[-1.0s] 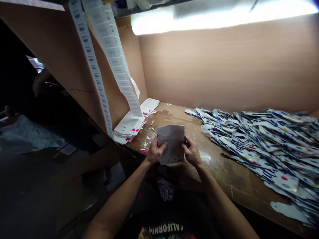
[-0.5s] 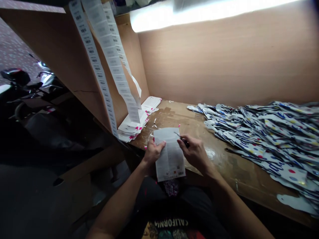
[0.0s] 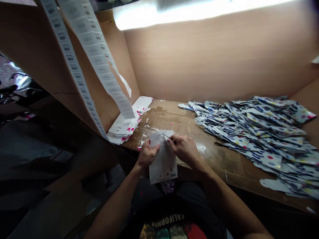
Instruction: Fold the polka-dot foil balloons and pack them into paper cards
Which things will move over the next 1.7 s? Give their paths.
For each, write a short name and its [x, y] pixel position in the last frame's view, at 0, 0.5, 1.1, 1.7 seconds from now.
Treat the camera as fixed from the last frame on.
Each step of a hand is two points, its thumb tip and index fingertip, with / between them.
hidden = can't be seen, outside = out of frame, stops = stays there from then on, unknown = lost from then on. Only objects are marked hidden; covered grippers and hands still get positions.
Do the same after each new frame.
stack of white paper cards: [162, 157] [164, 159] [164, 170] [167, 172]
small blue-handled metal tool: [170, 139] [171, 143] [178, 157] [179, 158]
left hand: [161, 144]/[161, 141] [164, 145]/[164, 143] [154, 141]/[162, 145] [159, 147]/[163, 148]
right hand: [169, 141]/[170, 143] [171, 145]/[172, 145] [170, 159]/[166, 155] [172, 160]/[167, 156]

